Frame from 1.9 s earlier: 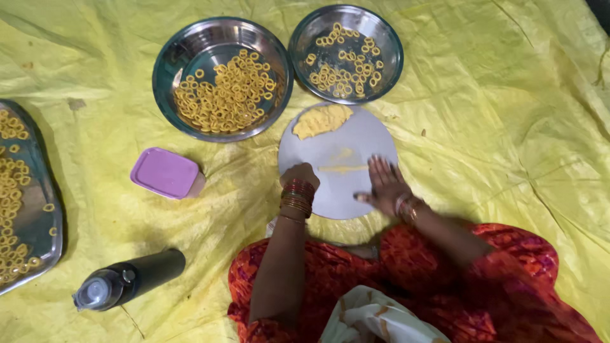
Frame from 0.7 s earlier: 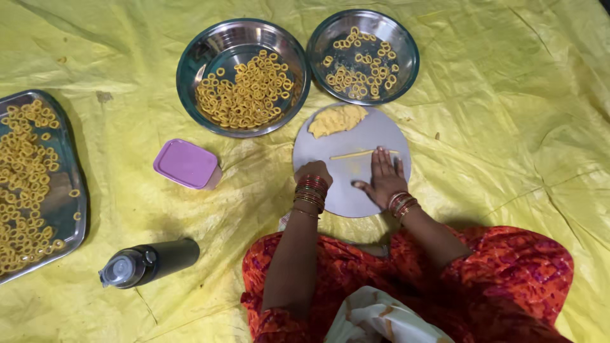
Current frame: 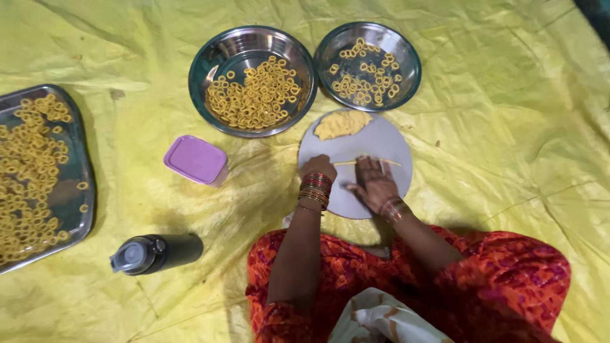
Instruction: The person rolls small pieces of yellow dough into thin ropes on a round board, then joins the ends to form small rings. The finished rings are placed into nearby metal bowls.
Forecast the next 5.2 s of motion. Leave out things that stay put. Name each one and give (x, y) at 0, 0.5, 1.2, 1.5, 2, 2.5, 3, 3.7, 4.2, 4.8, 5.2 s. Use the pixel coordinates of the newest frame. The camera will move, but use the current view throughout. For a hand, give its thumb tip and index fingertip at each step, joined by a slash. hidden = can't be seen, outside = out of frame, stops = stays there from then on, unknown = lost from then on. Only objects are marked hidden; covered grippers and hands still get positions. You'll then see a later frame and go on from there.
thin yellow dough rope: (367, 161) (364, 161) (363, 166) (365, 167) (364, 159) (362, 157) (360, 155) (362, 168) (364, 164) (365, 169) (363, 181)
left hand: (327, 166)/(327, 165) (321, 142)/(301, 126) (321, 141)/(300, 124) (315, 137)/(294, 124) stops
right hand: (349, 184)/(364, 156) (344, 189)/(361, 161) (331, 186)/(345, 157) (331, 191)/(346, 160) (327, 177)/(347, 149) (326, 179)/(328, 153) (321, 171)/(328, 146) (323, 192)/(330, 165) (328, 178)/(336, 149) (329, 185)/(339, 156) (321, 202)/(325, 176)

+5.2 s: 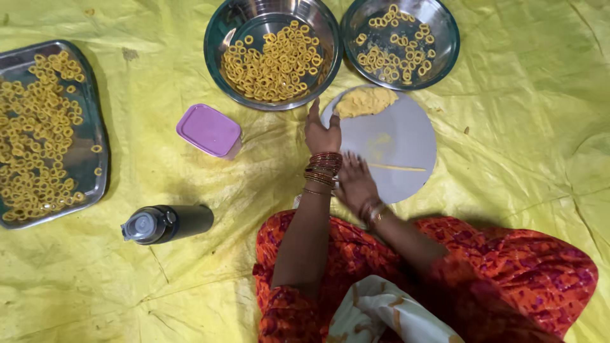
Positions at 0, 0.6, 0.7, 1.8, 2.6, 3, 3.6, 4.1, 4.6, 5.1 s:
thin yellow dough rope: (379, 166) (376, 159) (378, 154) (379, 144) (376, 162) (377, 150) (374, 162) (377, 149) (374, 158) (368, 179)
left hand: (335, 115)/(315, 98) (332, 115)/(312, 99) (331, 115)/(311, 98) (329, 115)/(310, 101) (333, 115)/(314, 99) (323, 111)/(304, 96) (318, 110)/(299, 96) stops
right hand: (333, 185)/(340, 158) (332, 178)/(339, 151) (332, 165)/(341, 136) (342, 148)/(361, 123) (336, 184)/(355, 158) (336, 160)/(349, 132) (332, 177)/(345, 147) (325, 161)/(333, 131) (319, 173)/(331, 143) (333, 187)/(348, 158)

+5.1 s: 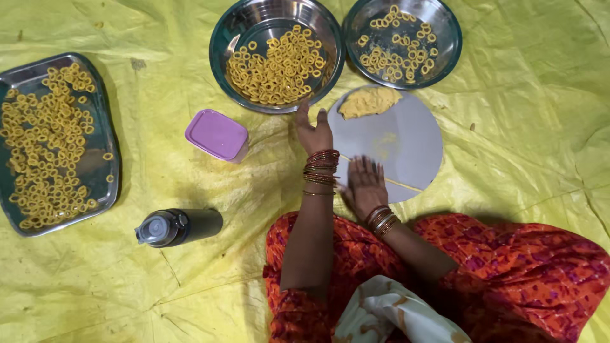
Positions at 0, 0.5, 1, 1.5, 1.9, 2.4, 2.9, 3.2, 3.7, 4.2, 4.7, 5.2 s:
thin yellow dough rope: (375, 175) (380, 161) (374, 158) (372, 157) (374, 159) (369, 159) (369, 159) (366, 161) (368, 167) (368, 170) (365, 164) (368, 159)
left hand: (321, 111)/(305, 101) (322, 114)/(307, 103) (321, 131)/(308, 120) (330, 144)/(308, 131) (317, 131)/(306, 125) (312, 119)/(303, 113) (303, 118)/(295, 111) (295, 120)/(288, 109) (288, 122)/(281, 111) (319, 129)/(320, 121) (309, 122)/(310, 116) (299, 116)/(297, 110)
right hand: (340, 184)/(354, 155) (338, 176)/(355, 146) (337, 174)/(351, 144) (335, 178)/(349, 148) (331, 177)/(339, 145) (329, 166)/(334, 137) (328, 162)/(332, 135) (322, 172)/(329, 144) (319, 169)/(328, 153) (325, 156)/(325, 153) (329, 157)/(327, 151) (325, 163)/(328, 143)

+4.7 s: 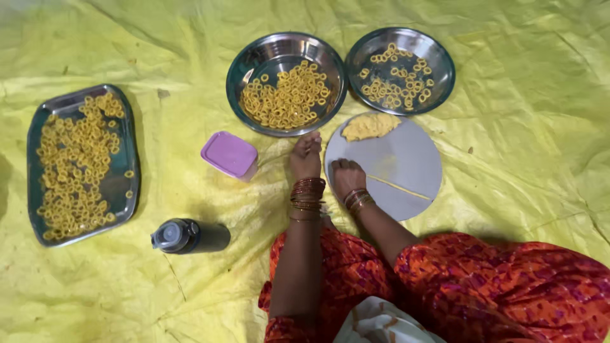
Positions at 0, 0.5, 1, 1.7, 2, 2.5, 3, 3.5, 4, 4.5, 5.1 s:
thin yellow dough rope: (374, 178) (375, 174) (381, 172) (382, 170) (380, 169) (379, 170) (374, 173) (379, 173) (385, 170) (389, 161) (390, 166)
left hand: (318, 138)/(319, 133) (309, 133)/(308, 127) (336, 158)/(335, 148) (337, 159)/(338, 160) (333, 162)/(333, 160) (346, 161)/(349, 149) (339, 158)/(335, 145) (343, 170)/(350, 160) (342, 166)/(345, 164) (340, 162)/(344, 158) (342, 163)/(345, 156)
right hand: (339, 173)/(337, 167) (334, 178)/(338, 159) (368, 178)/(366, 166) (393, 177)/(392, 170) (392, 177)/(392, 169) (370, 172)/(367, 160) (370, 125)/(370, 114) (395, 135)/(399, 119) (423, 170)/(418, 166) (357, 172)/(373, 148) (355, 181)/(372, 152)

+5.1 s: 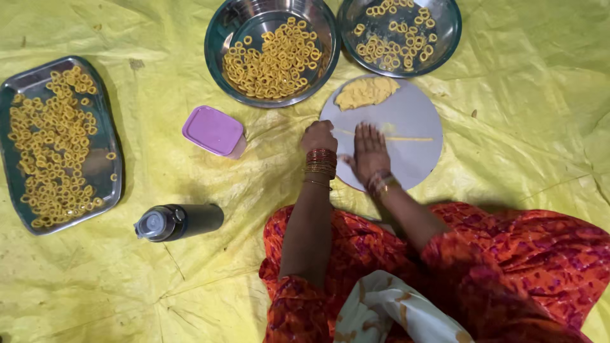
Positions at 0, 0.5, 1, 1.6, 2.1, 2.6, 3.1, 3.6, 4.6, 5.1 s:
thin yellow dough rope: (379, 137) (377, 134) (379, 134) (379, 136) (379, 140) (379, 154) (370, 148) (370, 146) (372, 143) (374, 142)
left hand: (328, 136)/(332, 128) (331, 134)/(332, 128) (335, 136)/(332, 130) (334, 134)/(333, 128) (337, 147)/(336, 135) (336, 142)/(340, 144) (325, 137)/(330, 136) (330, 137)/(330, 131) stops
right hand: (343, 155)/(360, 123) (348, 149)/(368, 122) (349, 144)/(371, 119) (352, 152)/(372, 124) (349, 155)/(372, 127) (378, 172)/(384, 155) (348, 167)/(361, 140) (346, 162)/(361, 134) (352, 157)/(368, 129) (351, 155)/(373, 129)

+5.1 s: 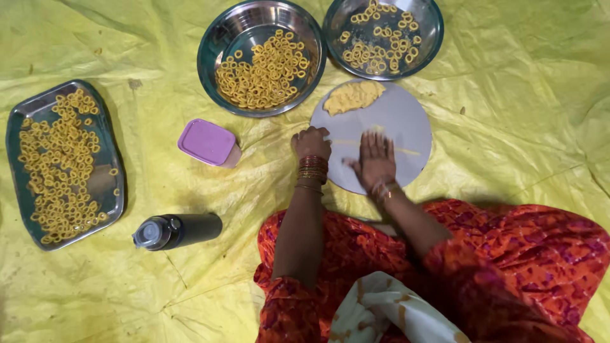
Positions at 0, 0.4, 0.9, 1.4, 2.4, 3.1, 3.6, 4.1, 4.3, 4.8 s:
thin yellow dough rope: (368, 145) (369, 158) (371, 148) (375, 152) (366, 147) (365, 139) (364, 140) (362, 140) (363, 149) (358, 147)
left hand: (329, 142)/(327, 135) (330, 140)/(327, 134) (329, 142)/(326, 135) (329, 143)/(327, 135) (331, 158)/(331, 152) (322, 142)/(317, 135) (325, 141)/(320, 133) (322, 144)/(319, 134) (325, 144)/(321, 134) (277, 131)/(281, 118)
right hand: (346, 159)/(366, 132) (345, 184)/(365, 154) (352, 159)/(372, 133) (354, 166)/(376, 140) (372, 151)/(394, 122) (353, 154)/(373, 128) (353, 154)/(373, 128) (351, 162)/(371, 134) (351, 171)/(370, 145) (358, 159)/(372, 136)

